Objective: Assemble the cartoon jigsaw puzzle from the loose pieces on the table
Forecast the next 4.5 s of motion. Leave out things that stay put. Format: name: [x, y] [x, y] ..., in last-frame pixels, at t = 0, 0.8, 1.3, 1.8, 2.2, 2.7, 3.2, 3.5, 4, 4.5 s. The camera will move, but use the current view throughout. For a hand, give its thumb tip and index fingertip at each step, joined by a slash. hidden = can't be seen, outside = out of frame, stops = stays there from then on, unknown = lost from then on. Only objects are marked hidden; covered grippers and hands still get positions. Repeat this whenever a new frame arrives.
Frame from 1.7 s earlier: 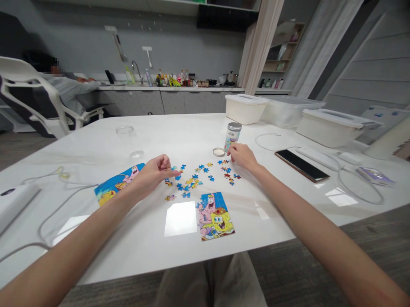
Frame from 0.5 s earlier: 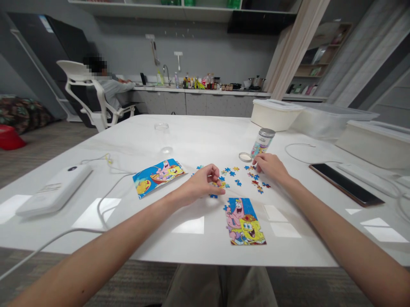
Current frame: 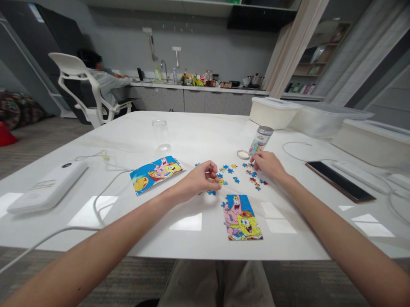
left hand: [221, 189]/[215, 175] [227, 188]/[217, 175] [224, 180]/[212, 171] [223, 179]/[209, 168] [215, 166]/[202, 162] [206, 157]/[191, 155] [206, 153]/[189, 152] [204, 156]/[195, 157] [205, 177]/[202, 176] [200, 182]/[201, 180]
right hand: [255, 159]/[251, 164] [247, 157]/[243, 163] [235, 167]/[234, 172] [234, 170]/[232, 175] [234, 170]/[233, 175] [234, 167]/[229, 169] [237, 162]/[231, 162] [238, 161]/[233, 162] stops

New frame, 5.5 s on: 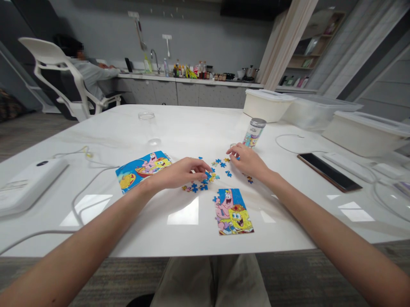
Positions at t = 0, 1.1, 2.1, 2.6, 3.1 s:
small blue puzzle piece: [212, 171] [212, 177] [213, 185] [215, 185] [214, 190]
left hand: [208, 177]/[210, 175] [211, 182]/[213, 179] [213, 187]/[211, 182] [209, 202]/[206, 203] [208, 222]/[221, 217]
right hand: [231, 155]/[226, 156] [226, 159]/[221, 160] [216, 189]/[215, 188] [217, 186]/[210, 185] [215, 191]/[213, 192]

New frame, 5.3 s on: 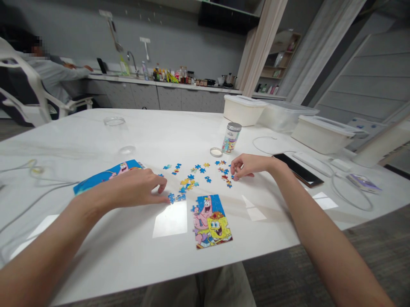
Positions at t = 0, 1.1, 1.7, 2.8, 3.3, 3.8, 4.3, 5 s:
small blue puzzle piece: [233, 177] [211, 182] [209, 181] [193, 197] [192, 199] [192, 198] [221, 179] hidden
left hand: [167, 198]/[155, 198] [165, 190]/[155, 196] [180, 218]/[189, 213] [182, 231]/[195, 226] [181, 231]/[195, 227] [182, 230]/[195, 226] [182, 231]/[196, 224] [178, 194]/[175, 196]
right hand: [235, 181]/[235, 177] [213, 186]/[210, 182] [214, 184]/[207, 181] [195, 197]/[191, 198] [194, 198]/[190, 201] [193, 197]/[189, 198] [220, 179]/[221, 179] [210, 164]/[208, 165]

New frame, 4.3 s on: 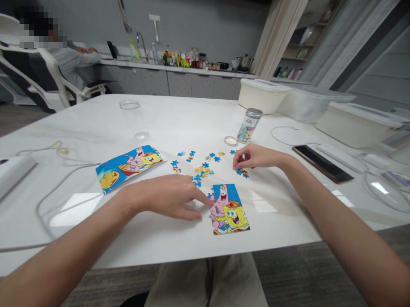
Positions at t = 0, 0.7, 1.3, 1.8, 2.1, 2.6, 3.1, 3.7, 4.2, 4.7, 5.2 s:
left hand: [199, 217]/[212, 211] [194, 181]/[190, 183] [188, 171]/[181, 174] [182, 168]/[175, 172] [178, 164]/[172, 167] [185, 178]/[184, 178] stops
right hand: [236, 168]/[236, 168] [225, 153]/[222, 154] [218, 163]/[218, 161] [218, 161]/[216, 162] [219, 162]/[217, 162] [213, 164]/[206, 163] [211, 168]/[206, 168] [215, 168]/[207, 167] [215, 165]/[214, 164] [211, 165]/[213, 164] [211, 166]/[214, 166]

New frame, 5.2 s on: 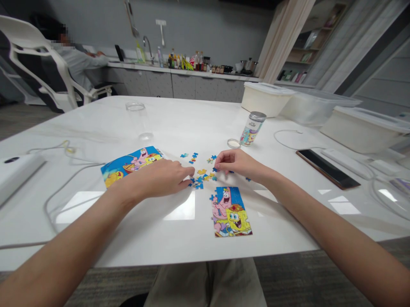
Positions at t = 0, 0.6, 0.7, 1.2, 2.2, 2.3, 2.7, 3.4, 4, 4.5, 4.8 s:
left hand: [186, 180]/[186, 180] [192, 186]/[190, 182] [193, 187]/[191, 184] [191, 187]/[191, 186] [191, 186]/[192, 184] stops

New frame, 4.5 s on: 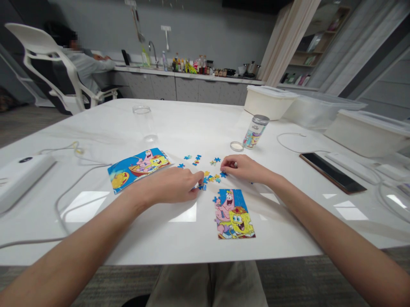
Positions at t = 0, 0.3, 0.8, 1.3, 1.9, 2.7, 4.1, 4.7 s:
blue and red joined puzzle pieces: [197, 159] [197, 159] [197, 159] [197, 159] [197, 159] [197, 159] [199, 167] [216, 191]
left hand: [195, 189]/[196, 184] [195, 189]/[198, 184] [194, 189]/[195, 188] [193, 183]/[195, 178] [177, 161]/[178, 164] [187, 165]/[186, 167] [201, 162]/[197, 167] [218, 184]/[213, 192]
right hand: [223, 170]/[223, 173] [223, 170]/[223, 173] [223, 170]/[223, 173] [244, 154]/[239, 155] [247, 159]/[244, 160] [242, 159]/[239, 162] [239, 161]/[238, 165] [224, 172]/[220, 176]

